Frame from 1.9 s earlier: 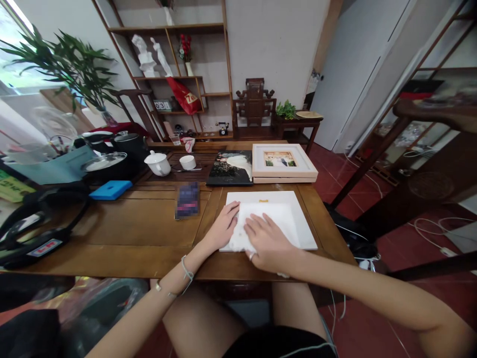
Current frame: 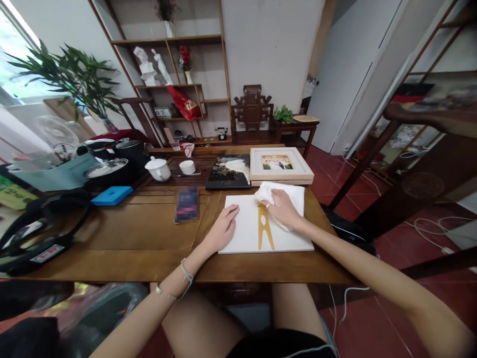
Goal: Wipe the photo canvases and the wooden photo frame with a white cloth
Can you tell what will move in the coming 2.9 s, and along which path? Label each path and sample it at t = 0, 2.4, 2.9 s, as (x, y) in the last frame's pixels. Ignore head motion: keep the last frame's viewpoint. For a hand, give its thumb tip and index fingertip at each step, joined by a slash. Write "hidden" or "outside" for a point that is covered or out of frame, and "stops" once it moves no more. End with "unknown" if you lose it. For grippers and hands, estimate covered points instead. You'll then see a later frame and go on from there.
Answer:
white cloth: (282, 200) (284, 221) (317, 191)
white photo canvas with yellow back stand: (265, 224) (256, 221) (236, 214)
right hand: (263, 200)/(262, 199) (299, 205)/(294, 208) (323, 207)/(317, 190)

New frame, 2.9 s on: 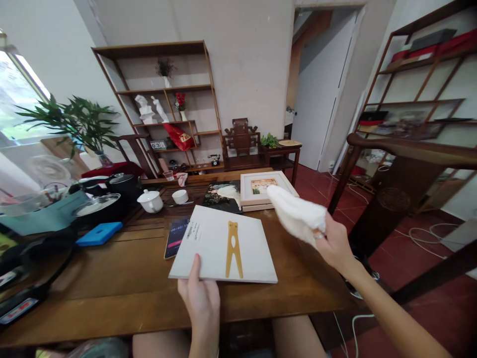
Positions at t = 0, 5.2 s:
white cloth: (298, 215) (285, 247)
black wedding photo canvas: (221, 196) (197, 238)
left hand: (196, 252)/(188, 244) (169, 261)/(163, 261)

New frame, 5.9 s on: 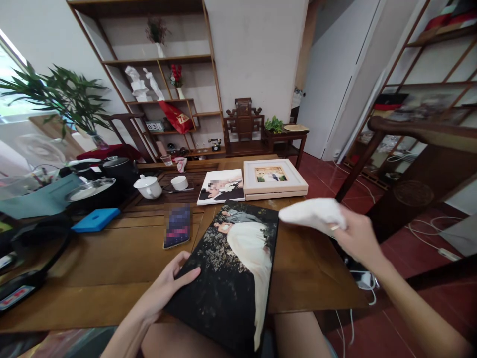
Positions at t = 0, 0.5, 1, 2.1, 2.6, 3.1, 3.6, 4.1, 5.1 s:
white cloth: hidden hidden (316, 243) (313, 254) (315, 255) (345, 220) (292, 217) (294, 220) (298, 228)
black wedding photo canvas: (233, 264) (247, 261) (257, 243) (260, 243) stops
left hand: (202, 265)/(197, 263) (222, 249)/(223, 240) (233, 226)/(234, 218) (227, 251)/(230, 243) (234, 255)/(233, 235) (232, 259)/(232, 232) (233, 258)/(231, 233) (233, 251)/(230, 233) (233, 261)/(230, 232)

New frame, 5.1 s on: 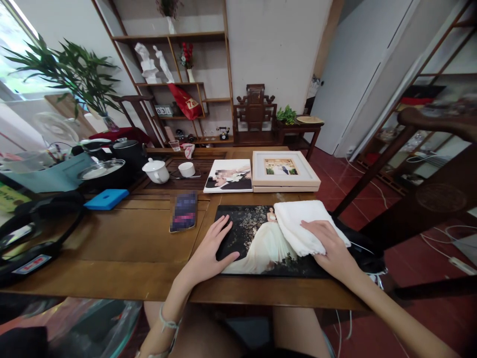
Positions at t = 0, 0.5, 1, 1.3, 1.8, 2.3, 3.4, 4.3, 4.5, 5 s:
white cloth: (308, 225) (300, 209) (297, 262) (297, 210) (293, 237) (283, 256) (302, 214) (302, 242) (299, 236) (298, 240)
left hand: (237, 251)/(235, 222) (227, 237)/(233, 220) unknown
right hand: (318, 246)/(300, 224) (307, 224)/(292, 206) (309, 292)/(274, 254) (289, 228)/(279, 208) (296, 262)/(274, 234) (285, 290)/(262, 251) (293, 237)/(283, 213) (300, 273)/(280, 240) (303, 268)/(281, 238) (299, 272)/(277, 239)

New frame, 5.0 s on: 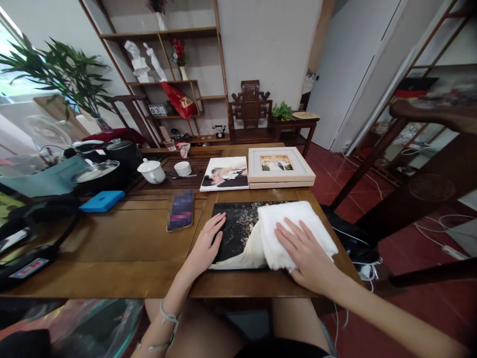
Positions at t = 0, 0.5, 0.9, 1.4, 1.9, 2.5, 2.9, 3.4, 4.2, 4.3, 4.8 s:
white cloth: (294, 234) (295, 217) (290, 216) (273, 254) (277, 214) (304, 220) (289, 257) (278, 249) (260, 237) (262, 222) (236, 202)
right hand: (295, 265)/(273, 234) (292, 246)/(275, 220) (289, 235)/(273, 214) (277, 292)/(253, 255) (262, 243)/(255, 218) (300, 250)/(285, 222) (285, 285)/(265, 256) unknown

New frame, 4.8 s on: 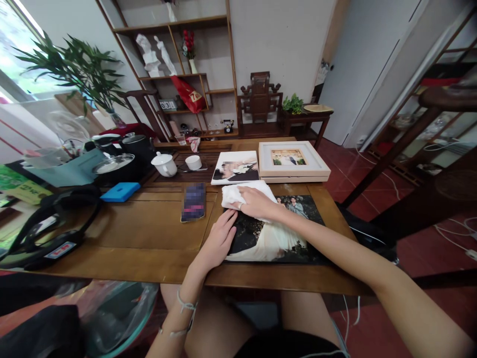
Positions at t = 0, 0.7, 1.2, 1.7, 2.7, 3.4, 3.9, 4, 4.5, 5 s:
white cloth: (247, 196) (266, 242) (287, 202) (270, 226) (272, 208) (279, 206) (273, 251) (274, 230) (287, 221) (297, 200)
right hand: (234, 202)/(236, 195) (243, 278)/(240, 244) (271, 219)/(265, 197) (261, 253)/(247, 224) (258, 229)/(251, 205) (268, 227)/(258, 204) (272, 283)/(248, 247) (274, 257)/(254, 229) (279, 254)/(260, 224) (286, 218)/(275, 196)

